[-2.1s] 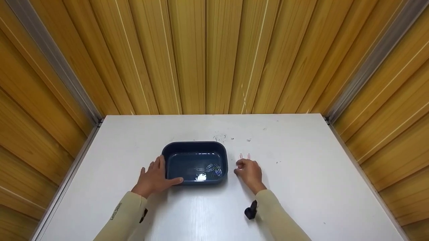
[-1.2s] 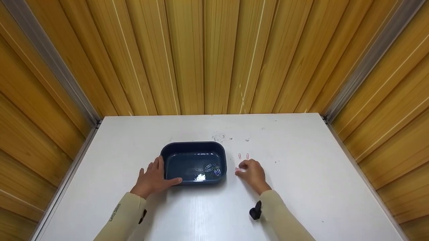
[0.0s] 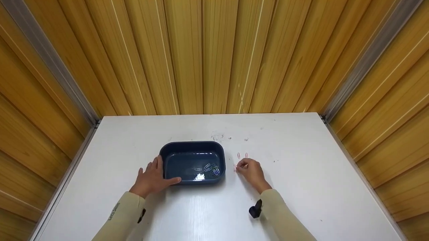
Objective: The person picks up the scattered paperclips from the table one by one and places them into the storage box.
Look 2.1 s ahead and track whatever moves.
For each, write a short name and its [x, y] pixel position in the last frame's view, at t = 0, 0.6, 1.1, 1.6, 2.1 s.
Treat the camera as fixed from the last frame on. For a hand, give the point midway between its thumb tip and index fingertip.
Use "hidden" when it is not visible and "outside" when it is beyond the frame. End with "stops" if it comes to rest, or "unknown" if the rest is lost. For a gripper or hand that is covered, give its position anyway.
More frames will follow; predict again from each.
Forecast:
red paperclip: [235, 167] [234, 162] [222, 159] [212, 172] [212, 172]
right hand: [241, 171] [238, 165] [227, 162] [228, 161] [238, 164]

